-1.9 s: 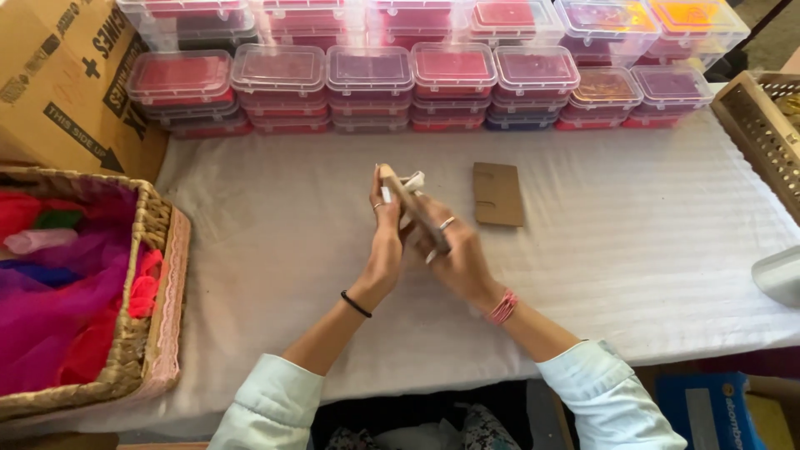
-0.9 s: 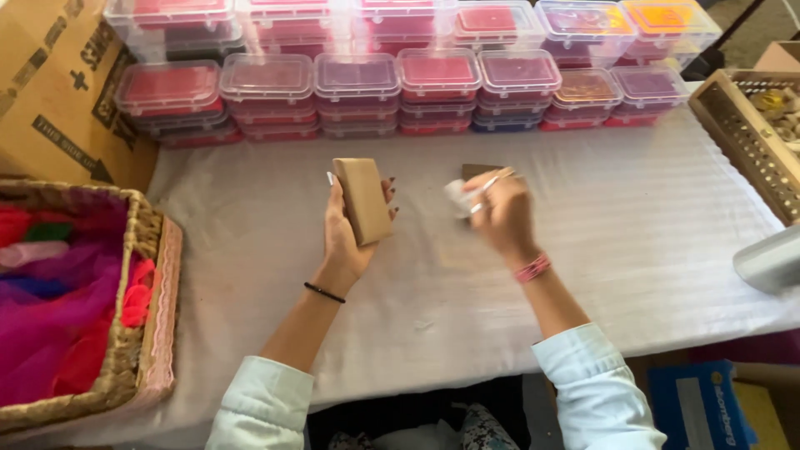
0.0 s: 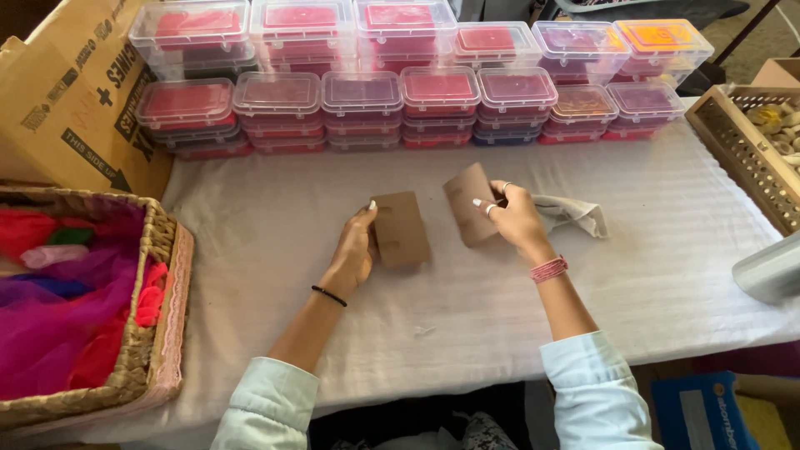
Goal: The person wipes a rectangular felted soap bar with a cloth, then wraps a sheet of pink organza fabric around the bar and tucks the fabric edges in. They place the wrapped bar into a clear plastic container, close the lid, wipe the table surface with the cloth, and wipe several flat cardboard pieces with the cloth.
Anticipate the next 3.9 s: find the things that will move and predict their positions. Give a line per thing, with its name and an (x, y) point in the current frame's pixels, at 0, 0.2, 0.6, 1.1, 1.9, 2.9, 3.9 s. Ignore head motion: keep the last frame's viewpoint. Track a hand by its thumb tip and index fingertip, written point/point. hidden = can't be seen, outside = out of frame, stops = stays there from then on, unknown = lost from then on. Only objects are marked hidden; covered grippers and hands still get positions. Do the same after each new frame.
brown rectangular slab with slots: (401, 229) (404, 235) (382, 241) (397, 240) (414, 231) (413, 234) (416, 238)
brown rectangular slab with slots: (471, 204) (456, 190) (402, 231) (412, 238) (421, 232) (426, 234) (428, 236)
left hand: (372, 204)/(391, 208) (368, 198)/(397, 211) (373, 206)/(393, 209) (385, 207)/(410, 209) (416, 232)/(429, 225) (414, 235)/(428, 227) (417, 243)/(425, 227)
right hand: (476, 202)/(481, 186) (465, 202)/(467, 187) (436, 238)/(414, 232) (417, 283)/(420, 189) (420, 281)/(430, 188) stops

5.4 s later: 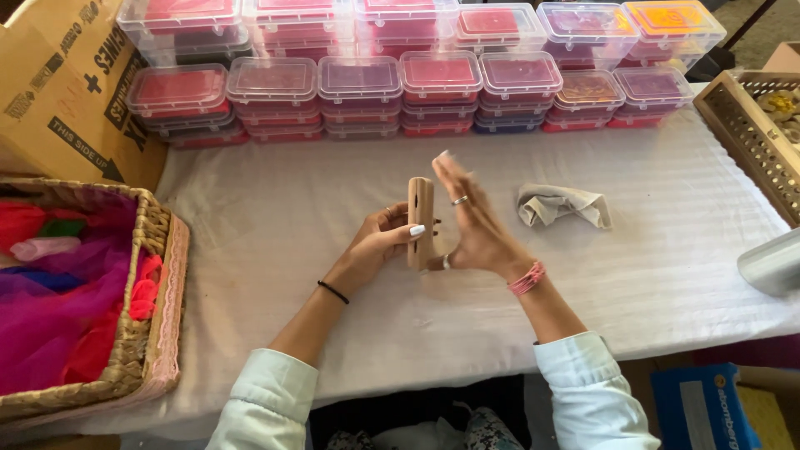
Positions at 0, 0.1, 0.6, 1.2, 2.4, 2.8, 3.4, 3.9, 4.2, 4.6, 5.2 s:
brown rectangular slab with slots: (414, 222) (411, 217) (403, 212) (406, 216) (432, 215) (398, 198) (397, 193) (390, 203) (388, 202) (375, 192) (423, 224)
brown rectangular slab with slots: (425, 224) (423, 218) (417, 213) (416, 231) (439, 212) (407, 194) (403, 189) (397, 197) (395, 197) (381, 186) (433, 224)
off-white wiping cloth: (562, 204) (562, 204) (456, 177) (421, 187) (458, 198) (430, 194) (424, 211) (426, 207) (419, 210) (416, 220) (431, 178)
left hand: (416, 228)/(423, 205) (414, 222)/(421, 202) (404, 214)/(420, 205) (405, 216)/(421, 211) (416, 217)/(419, 196) (389, 199)/(389, 195) (397, 200)/(383, 194) (390, 200)/(374, 162) (394, 206)/(376, 159) (390, 202)/(365, 165) (445, 249)/(426, 179)
right hand: (422, 270)/(439, 162) (443, 250)/(452, 158) (487, 188)/(468, 171) (430, 217)/(422, 191) (457, 199)/(464, 175) (442, 213)/(436, 192) (403, 250)/(425, 185) (414, 240)/(417, 199) (409, 243)/(412, 199) (420, 237)/(414, 210) (455, 204)/(437, 175)

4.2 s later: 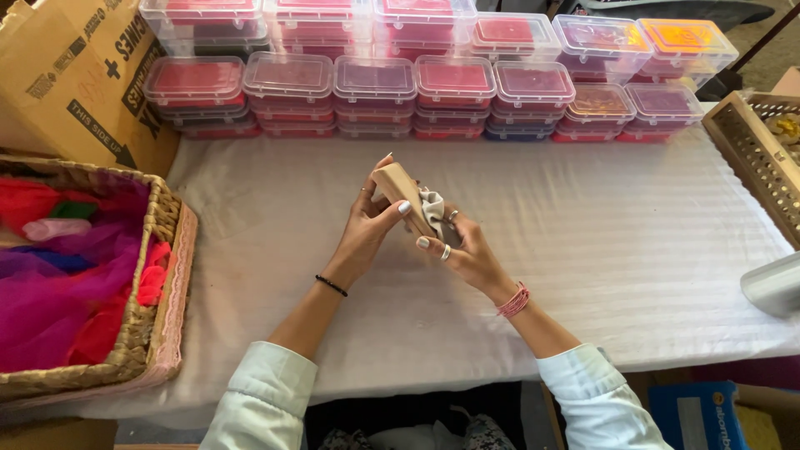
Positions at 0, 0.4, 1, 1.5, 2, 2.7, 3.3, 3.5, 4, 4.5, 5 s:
brown rectangular slab with slots: (400, 201) (387, 190) (434, 225) (427, 216) (426, 222) (428, 219) (420, 215) (421, 210) (429, 219) (426, 228) (420, 225)
brown rectangular slab with slots: (408, 196) (394, 185) (444, 225) (437, 211) (436, 222) (440, 216) (426, 210) (427, 206) (430, 213) (426, 222) (420, 218)
off-white wiping cloth: (432, 210) (426, 220) (447, 179) (476, 187) (437, 187) (449, 193) (526, 193) (535, 204) stops
left hand: (406, 205)/(391, 157) (401, 201)/(378, 163) (455, 251)/(441, 180) (453, 235)/(414, 162) (452, 239)/(436, 183) (454, 240)/(424, 167) (441, 231)/(399, 162) (434, 222)/(398, 157) (409, 242)/(404, 180) (398, 250)/(398, 194) (396, 250)/(394, 197)
right hand: (420, 243)/(424, 200) (429, 237)/(424, 210) (469, 206)/(452, 176) (482, 224)/(479, 222) (452, 221)/(441, 213) (449, 227)/(451, 211) (513, 194)/(517, 177) (454, 225)/(453, 184) (448, 249)/(457, 197) (447, 259)/(450, 205) (446, 253)/(448, 199)

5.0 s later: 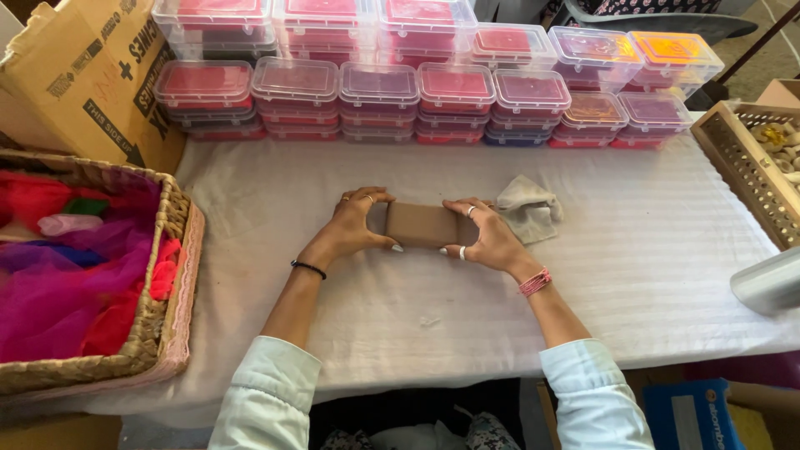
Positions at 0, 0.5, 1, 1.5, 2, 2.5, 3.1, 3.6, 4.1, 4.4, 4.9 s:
pink organza fabric sheet: (62, 292) (62, 292) (62, 292) (62, 292) outside (440, 223) (416, 208) (444, 234) (427, 206) (413, 210) (414, 212)
left hand: (394, 251)/(392, 200) (388, 249)/(384, 198) (360, 231)/(334, 158) (33, 239)/outside outside (432, 212)/(444, 201) (361, 161)/(373, 173) (412, 255)/(412, 253) (371, 180)/(377, 171) (369, 181)/(364, 152) (412, 212)/(407, 183)
right hand: (443, 253)/(445, 201) (439, 254)/(437, 203) (441, 253)/(444, 200) (440, 255)/(443, 202) (438, 256)/(442, 204) (447, 225)/(437, 195) (465, 206)/(458, 192) (487, 190)/(487, 188) (506, 178)/(502, 169) (461, 202)/(462, 187) (472, 198)/(471, 178)

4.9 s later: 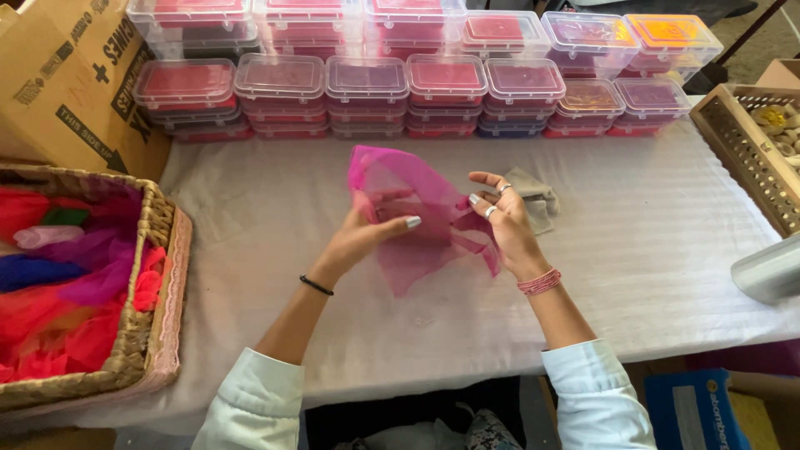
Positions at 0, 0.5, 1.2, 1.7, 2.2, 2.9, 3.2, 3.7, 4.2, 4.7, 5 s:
brown rectangular slab with slots: (416, 226) (416, 226) (416, 226) (416, 226) (416, 226) (420, 233) (435, 220) (453, 207) (472, 194) stops
brown rectangular slab with slots: (416, 220) (416, 220) (416, 220) (416, 220) (416, 220) (420, 227) (435, 213) (454, 201) (473, 188) stops
pink organza fabric sheet: (412, 215) (414, 219) (418, 224) (425, 217) (388, 195) (351, 230) (371, 229) (407, 211) (425, 235) (414, 237) (405, 234)
left hand: (410, 218)/(405, 186) (383, 195)/(353, 166) (359, 175)/(369, 175) (379, 185)/(382, 169) (328, 204)/(342, 186) (294, 179)/(293, 148) (323, 185)/(321, 150) (468, 210)/(466, 186) (388, 187)/(362, 164) (348, 166)/(350, 167) (334, 171)/(311, 164)
right hand: (473, 201)/(470, 179) (459, 217)/(465, 181) (466, 213)/(484, 166) (486, 201)/(483, 176) (491, 190)/(488, 177) (435, 259)/(430, 205) (445, 248)/(443, 197) (480, 197)/(495, 164) (488, 207)/(493, 170) (482, 207)/(489, 190) (475, 214)/(486, 197)

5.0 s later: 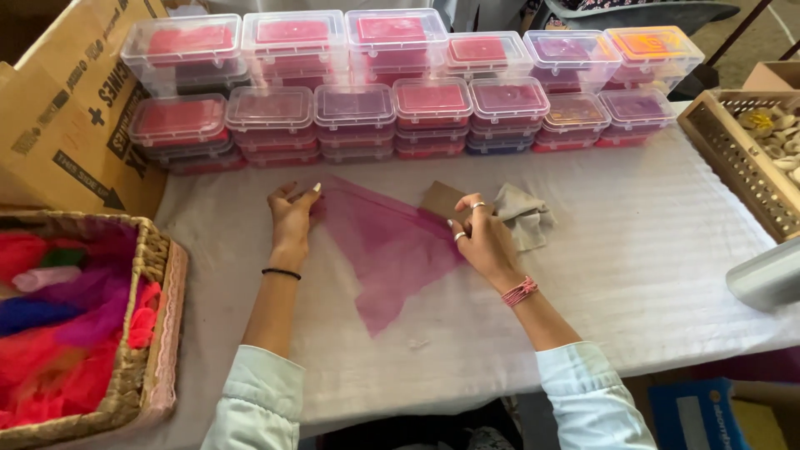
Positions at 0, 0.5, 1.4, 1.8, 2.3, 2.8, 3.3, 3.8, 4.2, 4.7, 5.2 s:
brown rectangular slab with slots: (446, 207) (446, 207) (446, 207) (446, 207) (446, 207) (446, 207) (454, 208) (455, 209) (491, 159) (395, 229) (400, 228)
brown rectangular slab with slots: (448, 201) (448, 201) (448, 201) (448, 201) (448, 201) (448, 201) (455, 202) (456, 204) (498, 155) (395, 223) (400, 221)
pink organza fabric sheet: (388, 247) (393, 253) (391, 242) (396, 241) (397, 242) (399, 237) (400, 237) (400, 242) (400, 242) (400, 242) (391, 232)
left hand: (316, 190)/(295, 184) (417, 246)/(391, 216) unknown
right hand: (454, 225)/(464, 208) (457, 219)/(461, 198) (456, 217)/(454, 202) (460, 213)/(459, 198) (462, 214)/(463, 203) (456, 213)/(454, 206) (477, 207)/(477, 193) (462, 235)/(465, 193) (481, 192)/(507, 155) (410, 249)/(398, 207) (422, 247)/(406, 201)

